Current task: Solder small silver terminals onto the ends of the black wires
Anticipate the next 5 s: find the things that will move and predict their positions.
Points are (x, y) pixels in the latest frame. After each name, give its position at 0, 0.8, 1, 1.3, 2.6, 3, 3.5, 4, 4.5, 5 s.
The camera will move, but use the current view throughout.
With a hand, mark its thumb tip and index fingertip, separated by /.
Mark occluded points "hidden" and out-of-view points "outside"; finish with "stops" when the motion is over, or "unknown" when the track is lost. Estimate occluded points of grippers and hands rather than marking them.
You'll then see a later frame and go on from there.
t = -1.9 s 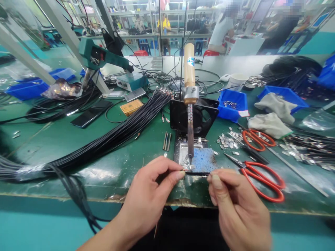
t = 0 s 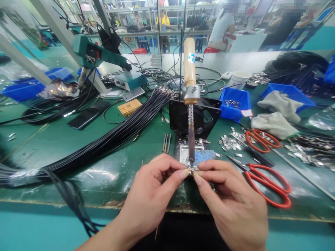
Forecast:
right hand: (199, 176)/(198, 178) (200, 177)/(198, 179) (200, 178)/(198, 179) (202, 174)/(202, 176) (199, 170)/(203, 172) stops

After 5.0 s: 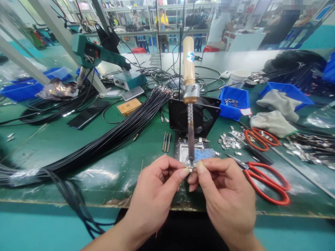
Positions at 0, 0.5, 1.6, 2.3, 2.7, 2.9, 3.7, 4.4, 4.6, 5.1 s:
black wire: (188, 169) (187, 168) (188, 168) (187, 168) (188, 168) (188, 168) (188, 168) (188, 168) (187, 167) (183, 178)
small silver terminal: (192, 168) (191, 168) (191, 167) (191, 167) (191, 167) (191, 167) (191, 166) (191, 166) (191, 166) (199, 156)
left hand: (189, 168)/(190, 176) (190, 167)/(189, 175) (189, 167)/(190, 175) (189, 167)/(189, 175) (190, 167)/(190, 174) (189, 166)/(190, 174) (189, 168)/(190, 175) (189, 166)/(190, 173) (188, 166)/(188, 173) (183, 175)/(186, 183)
right hand: (198, 168)/(201, 170) (198, 168)/(201, 169) (198, 168)/(202, 170) (198, 167)/(201, 168) (198, 167)/(202, 169) (198, 166)/(201, 168) (198, 167)/(202, 168) (199, 166)/(203, 168) (199, 165)/(202, 167) (202, 159)/(204, 161)

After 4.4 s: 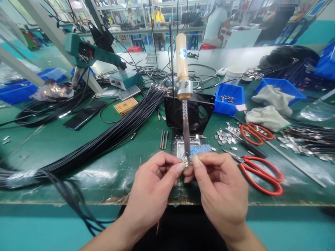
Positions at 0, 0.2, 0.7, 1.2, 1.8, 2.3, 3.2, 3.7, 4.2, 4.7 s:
black wire: (184, 164) (183, 163) (179, 174) (183, 174) (184, 168) stops
small silver terminal: (187, 162) (186, 162) (195, 151) hidden hidden hidden hidden hidden hidden hidden
left hand: (185, 162)/(186, 169) (184, 162)/(184, 168) (179, 170)/(183, 179) (185, 174)/(185, 183) (188, 169)/(189, 175) (188, 169)/(190, 174) stops
right hand: (194, 162)/(198, 163) (194, 161)/(197, 162) (197, 155)/(200, 156) (192, 181)/(191, 176) (191, 181)/(186, 170) (191, 180)/(186, 167) stops

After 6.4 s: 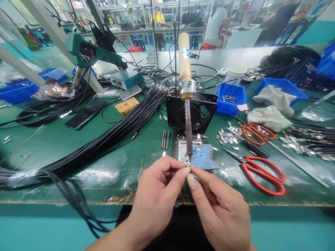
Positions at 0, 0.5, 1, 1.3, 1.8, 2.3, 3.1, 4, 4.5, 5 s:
blue cleaning sponge: (204, 157) (204, 157) (213, 155) (230, 153) (189, 180) (183, 176) (185, 174) (224, 168) stops
black wire: (187, 166) (175, 169) (169, 177) (169, 179) (148, 242) (144, 234) (144, 243) (141, 194) (137, 189) (133, 184)
left hand: (190, 168)/(191, 173) (174, 171)/(175, 178) (168, 178)/(169, 184) (168, 180)/(169, 186) (170, 199)/(171, 211) (165, 187)/(168, 193) (168, 197)/(170, 209) (152, 164)/(154, 164) unknown
right hand: (194, 180)/(187, 167) (237, 159)/(236, 161) (216, 147)/(226, 160) (235, 145)/(248, 156) (194, 173)/(205, 185) (193, 166)/(201, 177) (193, 170)/(204, 183) (272, 99)/(267, 113) (219, 99)/(220, 93) (215, 97)/(214, 91)

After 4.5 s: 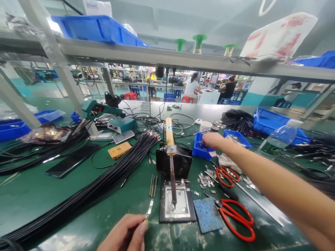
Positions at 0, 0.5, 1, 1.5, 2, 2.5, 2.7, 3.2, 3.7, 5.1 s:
black wire: outside (127, 244) outside hidden outside outside outside outside outside (177, 245)
small silver terminal: hidden hidden hidden outside outside outside outside outside outside (201, 247)
right hand: (201, 145)/(201, 140) (198, 144)/(197, 139) (252, 192)/(251, 189) outside outside outside outside outside outside outside

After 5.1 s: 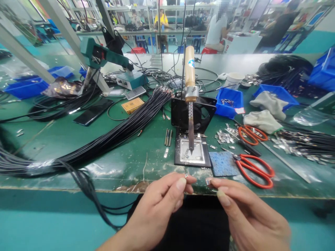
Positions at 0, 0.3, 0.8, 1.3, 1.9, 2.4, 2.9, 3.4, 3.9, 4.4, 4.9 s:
black wire: (185, 178) (192, 187) (193, 186) (188, 178) (186, 169) (185, 165) (187, 161) (188, 161) (188, 161) (188, 158) (188, 156)
small silver terminal: (209, 181) (201, 190) (199, 190) (205, 176) (193, 169) (191, 164) (191, 161) (191, 161) (192, 160) (191, 158) (191, 156)
left hand: (186, 179)/(197, 185) (192, 187)/(202, 198) (194, 185)/(201, 201) (189, 178)/(193, 190) (190, 167)/(186, 175) (189, 162)/(185, 168) (189, 158)/(186, 166) (190, 158)/(186, 167) (190, 159)/(186, 167) (190, 156)/(186, 163) (191, 154)/(185, 162)
right hand: (219, 196)/(220, 194) (214, 207)/(215, 208) (211, 205)/(213, 205) (212, 191)/(213, 189) (202, 182)/(200, 178) (200, 176)/(197, 174) (199, 174)/(195, 171) (199, 174)/(195, 172) (200, 172)/(195, 170) (199, 170)/(195, 169) (199, 168)/(195, 166)

